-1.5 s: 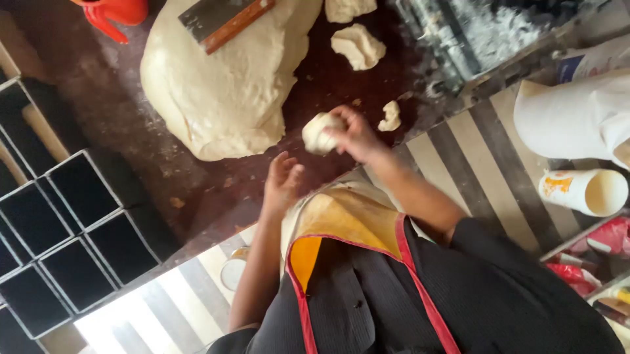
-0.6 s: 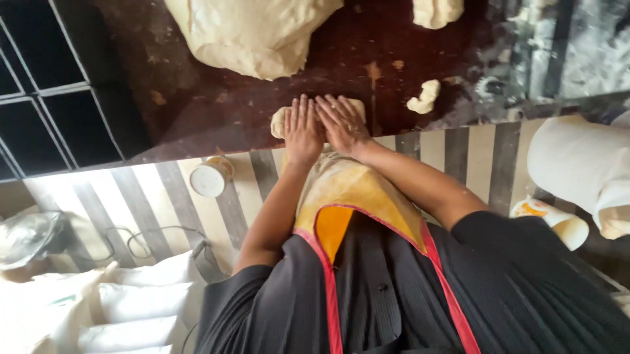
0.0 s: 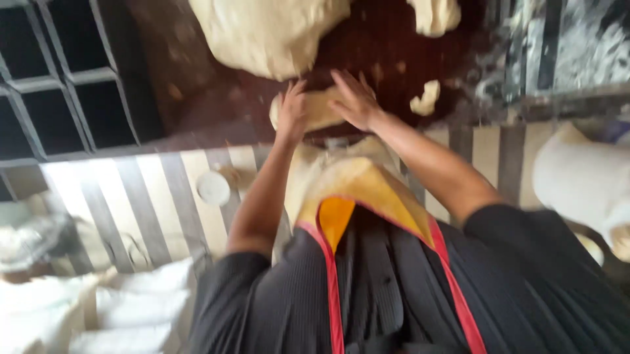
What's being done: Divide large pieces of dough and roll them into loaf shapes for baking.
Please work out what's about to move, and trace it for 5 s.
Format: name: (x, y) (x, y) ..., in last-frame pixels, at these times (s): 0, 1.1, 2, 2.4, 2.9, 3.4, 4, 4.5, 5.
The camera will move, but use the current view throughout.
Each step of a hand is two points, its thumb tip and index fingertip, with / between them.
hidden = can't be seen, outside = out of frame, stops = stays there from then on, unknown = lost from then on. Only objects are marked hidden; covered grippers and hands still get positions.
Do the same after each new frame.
dough portion: (320, 109) (353, 114) (335, 139) (312, 108) (313, 101) (315, 113) (320, 105) (325, 108) (324, 92)
left hand: (304, 101)/(304, 83) (342, 92)/(343, 86) (357, 122)/(349, 101) (325, 128)/(315, 96) (313, 112)/(307, 89) (313, 147)/(312, 123) (328, 144)/(317, 106) (318, 118)/(318, 107) (321, 135)/(316, 104)
right hand: (328, 110)/(332, 78) (384, 110)/(385, 102) (314, 143)/(313, 112) (312, 144)/(313, 103) (316, 108)/(319, 83) (327, 145)/(321, 122) (320, 149)/(325, 103) (328, 111)/(322, 106) (331, 127)/(329, 106)

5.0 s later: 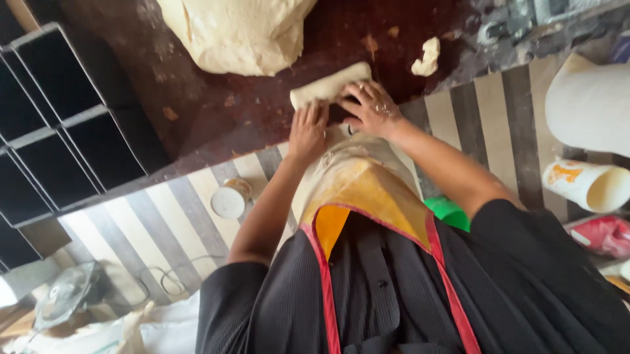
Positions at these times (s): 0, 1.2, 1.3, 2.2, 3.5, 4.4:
dough portion: (331, 86) (325, 126) (318, 108) (355, 124) (366, 139) (297, 254)
left hand: (332, 131)/(323, 100) (325, 130)/(312, 109) (313, 105)/(294, 86) (314, 139)/(308, 123) (336, 144)/(329, 138) (280, 276)/(274, 271)
right hand: (342, 122)/(337, 100) (328, 130)/(321, 107) (317, 104)/(315, 71) (395, 105)/(393, 95) (395, 122)/(391, 115) (306, 228)/(303, 226)

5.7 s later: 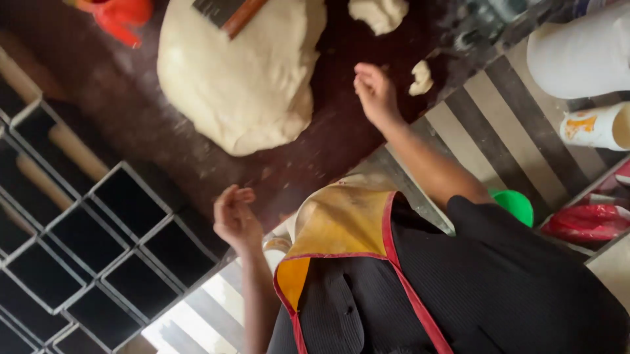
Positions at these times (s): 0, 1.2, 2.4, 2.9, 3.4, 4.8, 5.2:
dough portion: (379, 14) (335, 105) (315, 125) (296, 145) (312, 138) (325, 126) (316, 127)
left hand: (237, 198)/(233, 189) (302, 128)/(293, 115) (283, 145)/(278, 147) (252, 166)/(246, 159) (307, 114)/(295, 100) (317, 114)/(303, 97) (340, 144)/(313, 125)
right hand: (353, 79)/(356, 67) (365, 80)/(359, 77) (340, 109)/(346, 95) (345, 113)/(340, 107) (334, 122)/(330, 117) (301, 138)/(298, 120) (335, 159)/(317, 121)

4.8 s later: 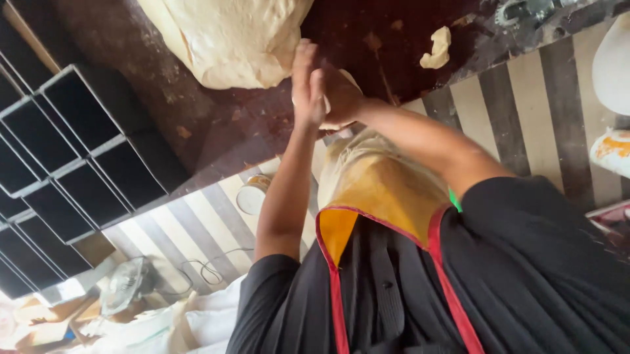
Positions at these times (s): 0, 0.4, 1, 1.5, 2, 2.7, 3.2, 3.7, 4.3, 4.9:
dough portion: (335, 99) (328, 97) (339, 119) (335, 125) (337, 124) (327, 126) (333, 134) (323, 132) (321, 129) (362, 149)
left hand: (331, 80)/(320, 54) (351, 118)/(326, 88) (340, 138)/(336, 121) (356, 154)/(336, 119) (322, 109)/(318, 101) (340, 154)/(335, 133) (335, 132)/(324, 113) (333, 123)/(320, 106) (328, 113)/(310, 98) (328, 150)/(326, 137)
right hand: (308, 103)/(310, 80) (342, 135)/(332, 85) (349, 128)/(343, 117) (350, 160)/(341, 119) (335, 101)/(332, 89) (354, 152)/(347, 131) (340, 134)/(335, 114) (336, 109)/(329, 96) (338, 96)/(335, 67) (410, 114)/(404, 101)

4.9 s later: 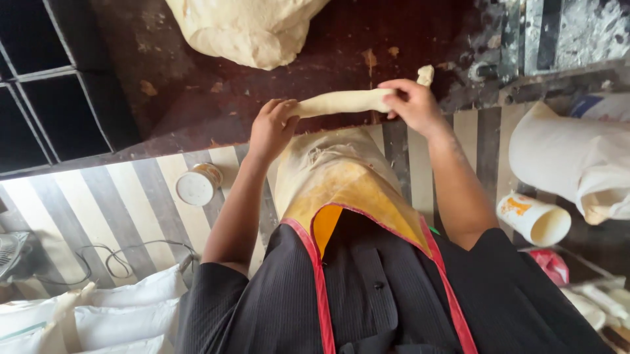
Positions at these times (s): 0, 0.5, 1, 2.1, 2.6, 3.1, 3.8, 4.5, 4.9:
dough portion: (341, 101) (349, 102) (377, 102) (392, 103) (247, 244) (26, 300) outside hidden hidden
dough scraper with wooden handle: hidden hidden hidden hidden (336, 171) (336, 171) (336, 171) outside outside
left hand: (296, 117)/(297, 103) (343, 94)/(335, 70) (372, 122)/(364, 97) (367, 96)/(361, 89) (264, 210)/(255, 203) (79, 254)/(73, 253) (214, 211)/(211, 206) (275, 117)/(276, 110) (275, 99)/(273, 90)
right hand: (380, 100)/(376, 87) (341, 94)/(350, 61) (382, 119)/(377, 96) (420, 83)/(418, 76) (307, 162)/(303, 155) (74, 196)/(80, 188) (370, 90)/(367, 81) outside outside

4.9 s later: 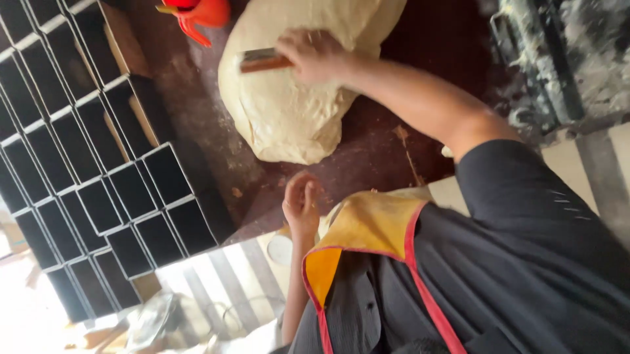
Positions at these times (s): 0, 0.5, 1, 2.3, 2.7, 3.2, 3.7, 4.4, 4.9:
dough scraper with wooden handle: (268, 60) (348, 165) (446, 154) (439, 133) (417, 164) (411, 183) (389, 147) (434, 165) (396, 197)
left hand: (312, 183)/(310, 176) (313, 173)/(307, 169) (386, 141)/(388, 139) (385, 151)/(383, 126) (369, 169)/(366, 158) (374, 177)/(370, 175) (365, 169)/(338, 159) (378, 189)/(371, 177) (363, 207)/(356, 199)
right hand: (295, 66)/(283, 55) (335, 170)/(336, 148) (364, 177)/(369, 164) (521, 150)/(537, 132) outside (503, 139)/(500, 138) (608, 60)/(601, 43) (584, 68)/(625, 14) outside

